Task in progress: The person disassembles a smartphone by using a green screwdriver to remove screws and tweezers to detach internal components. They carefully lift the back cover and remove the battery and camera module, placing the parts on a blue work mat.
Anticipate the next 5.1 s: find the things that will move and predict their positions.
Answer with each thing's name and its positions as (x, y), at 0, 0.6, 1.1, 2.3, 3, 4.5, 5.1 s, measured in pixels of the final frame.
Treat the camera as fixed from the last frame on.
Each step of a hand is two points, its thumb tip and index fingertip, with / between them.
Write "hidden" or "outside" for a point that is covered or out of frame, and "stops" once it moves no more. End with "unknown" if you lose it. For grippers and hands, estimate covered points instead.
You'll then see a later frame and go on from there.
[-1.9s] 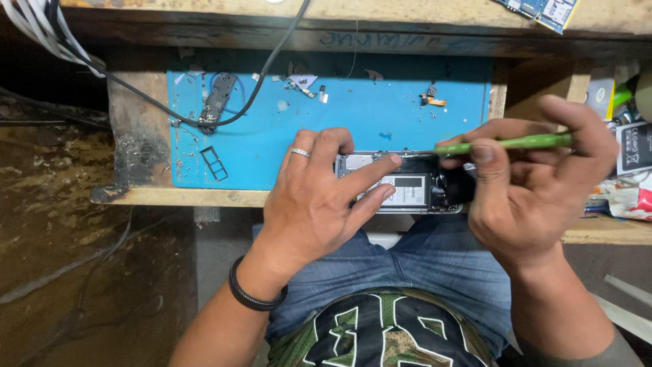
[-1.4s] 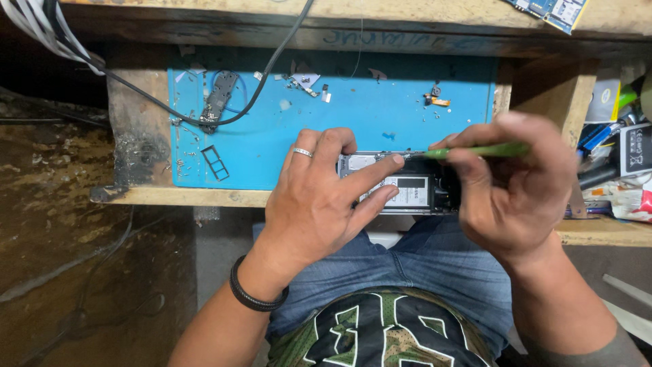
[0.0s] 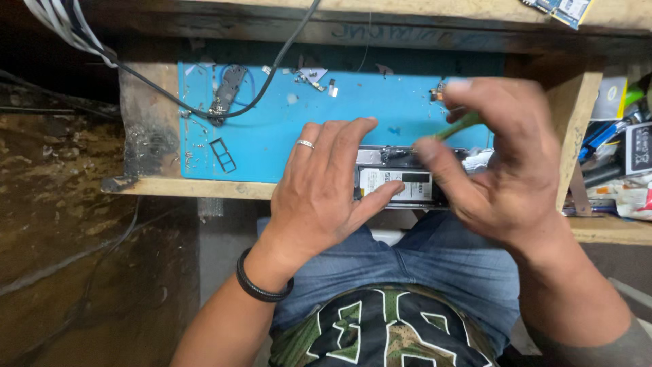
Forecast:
green screwdriver: (453, 128) (453, 129) (463, 127) (508, 179) (508, 166) (488, 142) (480, 139)
opened smartphone: (399, 177) (399, 177) (399, 175) (412, 178) (413, 173) (406, 176) (403, 176)
left hand: (397, 184)/(368, 120) (396, 183)/(369, 123) (395, 182)/(369, 125) (407, 144)/(407, 142) (413, 157)/(415, 142) (416, 216)/(393, 131) (415, 215)/(392, 130)
right hand: (427, 135)/(458, 85) (456, 134)/(481, 85) (462, 138)/(498, 83) (489, 174)/(552, 156) (496, 162)/(556, 157) (461, 142)/(486, 105) (462, 148)/(503, 92)

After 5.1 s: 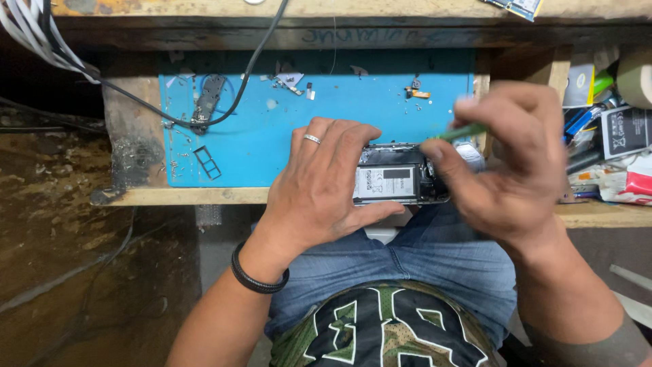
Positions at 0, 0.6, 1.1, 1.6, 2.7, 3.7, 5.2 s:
green screwdriver: (455, 135) (464, 135) (464, 129) (649, 128) hidden (568, 192) (568, 192)
opened smartphone: (387, 174) (389, 174) (388, 175) (386, 173) (404, 170) (401, 171) (400, 176)
black inner phone cover with foil sheet: (438, 169) (438, 169) (438, 169) (438, 169) (411, 167) (416, 167) (421, 174)
left hand: (402, 212)/(373, 131) (403, 211)/(374, 130) (399, 212)/(375, 133) (404, 209)/(386, 139) (413, 201)/(415, 172) (415, 197)/(425, 171) (407, 185)/(420, 172)
right hand: (441, 145)/(471, 90) (461, 127)/(491, 71) (454, 134)/(483, 94) (638, 128)/outside (562, 199)/(554, 185) (637, 173)/(637, 151) (447, 224)/(454, 208)

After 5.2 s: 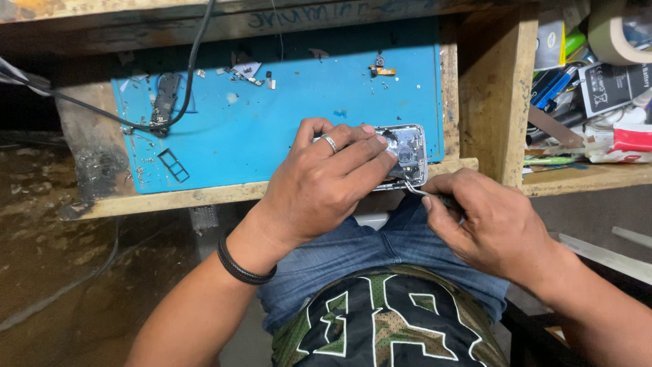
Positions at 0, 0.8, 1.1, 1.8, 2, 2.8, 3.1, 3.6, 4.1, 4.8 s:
opened smartphone: (369, 161) (374, 161) (371, 159) (367, 159) (368, 158) (363, 161) (362, 164) (363, 170) (359, 169) (350, 169)
metal tweezers: (433, 196) (423, 201) (444, 199) (439, 204) (440, 207) (428, 164) (420, 160) (431, 198) (432, 171) (386, 130)
black inner phone cover with foil sheet: (397, 156) (403, 155) (401, 155) (397, 154) (398, 153) (390, 157) (384, 155) (394, 140) (384, 138) (388, 138)
left hand: (376, 169)/(389, 154) (396, 191)/(393, 158) (402, 189)/(394, 152) (399, 187)/(393, 152) (400, 185)/(393, 149) (375, 180)/(383, 156) (385, 189)/(363, 114) (376, 205)/(359, 110) (375, 202)/(343, 100) (357, 211)/(331, 114)
right hand: (427, 206)/(433, 189) (412, 199)/(425, 190) (429, 195)/(442, 186) (430, 203)/(440, 192) (430, 211)/(440, 199) (392, 191)/(415, 146) (401, 177)/(416, 141) (407, 161)/(415, 146) (403, 164)/(411, 144) (386, 155)/(377, 120)

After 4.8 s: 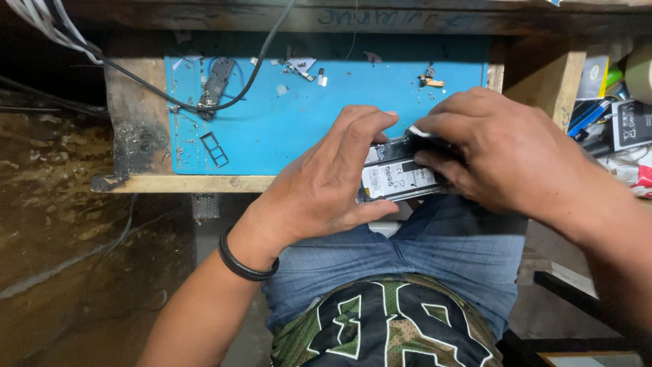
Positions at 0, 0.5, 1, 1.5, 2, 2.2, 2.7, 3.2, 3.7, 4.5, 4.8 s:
metal tweezers: (428, 138) (435, 152) (443, 167) (464, 154) (449, 158) (474, 148) hidden hidden hidden (519, 173) (471, 151)
black inner phone cover with foil sheet: (428, 146) (412, 171) (427, 152) (432, 144) (437, 153) (457, 138) (502, 128) (540, 116) (569, 109) (570, 90) (561, 82)
left hand: (392, 214)/(393, 115) (386, 212)/(388, 115) (390, 209)/(382, 114) (390, 205)/(390, 140) (400, 209)/(405, 147) (401, 209)/(414, 141) (398, 209)/(411, 143) (395, 208)/(406, 145) (397, 208)/(408, 142) (391, 205)/(407, 144) (392, 208)/(405, 149)
right hand: (424, 163)/(420, 127) (439, 171)/(413, 132) (446, 161)/(430, 124) (426, 150)/(435, 126) (438, 160)/(445, 134) (445, 142)/(459, 133) (468, 128)/(478, 130) (510, 109)/(509, 121) (546, 117)/(543, 107) (537, 114)/(548, 109) (526, 116)/(548, 95)

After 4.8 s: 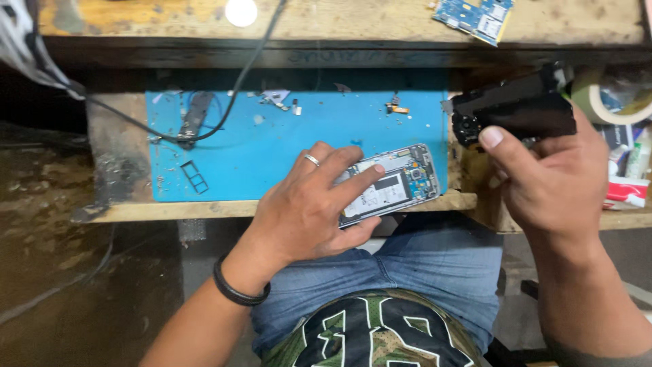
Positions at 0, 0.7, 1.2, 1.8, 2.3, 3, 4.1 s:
opened smartphone: (379, 186) (371, 199) (379, 184) (380, 183) (381, 183) (373, 184) (373, 185)
metal tweezers: (440, 170) (331, 124) (536, 128) (460, 189) (465, 179) (502, 167) (475, 191)
black inner phone cover with foil sheet: (511, 108) (306, 112) (311, 112) stops
left hand: (371, 224)/(379, 169) (373, 223)/(368, 181) (369, 218)/(368, 181) (367, 219)/(365, 183) (366, 221)/(365, 185) (368, 218)/(366, 177) (384, 221)/(355, 165)
right hand: (485, 138)/(503, 119) (343, 119)/(324, 106) (507, 140)/(505, 98) (430, 194)/(450, 176) (439, 184)/(450, 165) (529, 192)/(505, 155) (447, 190)/(469, 175)

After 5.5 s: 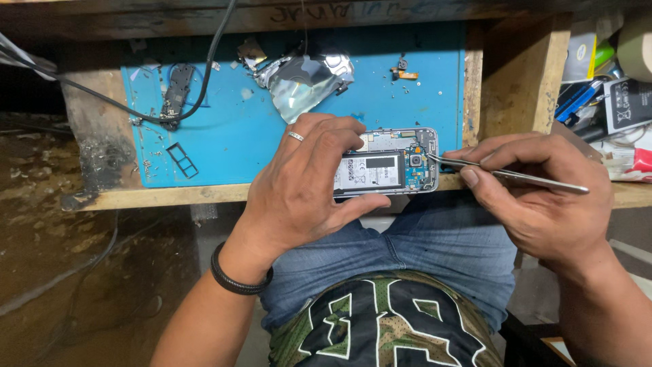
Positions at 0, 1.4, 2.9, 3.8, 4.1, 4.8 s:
green screwdriver: hidden hidden hidden hidden (556, 125) (505, 115)
metal tweezers: (507, 174) (541, 147) (542, 178) hidden hidden hidden
left hand: (389, 205)/(356, 143) (383, 201)/(378, 151) (379, 201)/(384, 145) (358, 186)/(332, 115) (322, 153)/(313, 157) (389, 205)/(363, 144)
right hand: (471, 173)/(486, 167) (492, 135)/(514, 120) (531, 200)/(538, 171) (591, 155)/(601, 136) (558, 139)/(584, 108) (468, 121)/(549, 88)

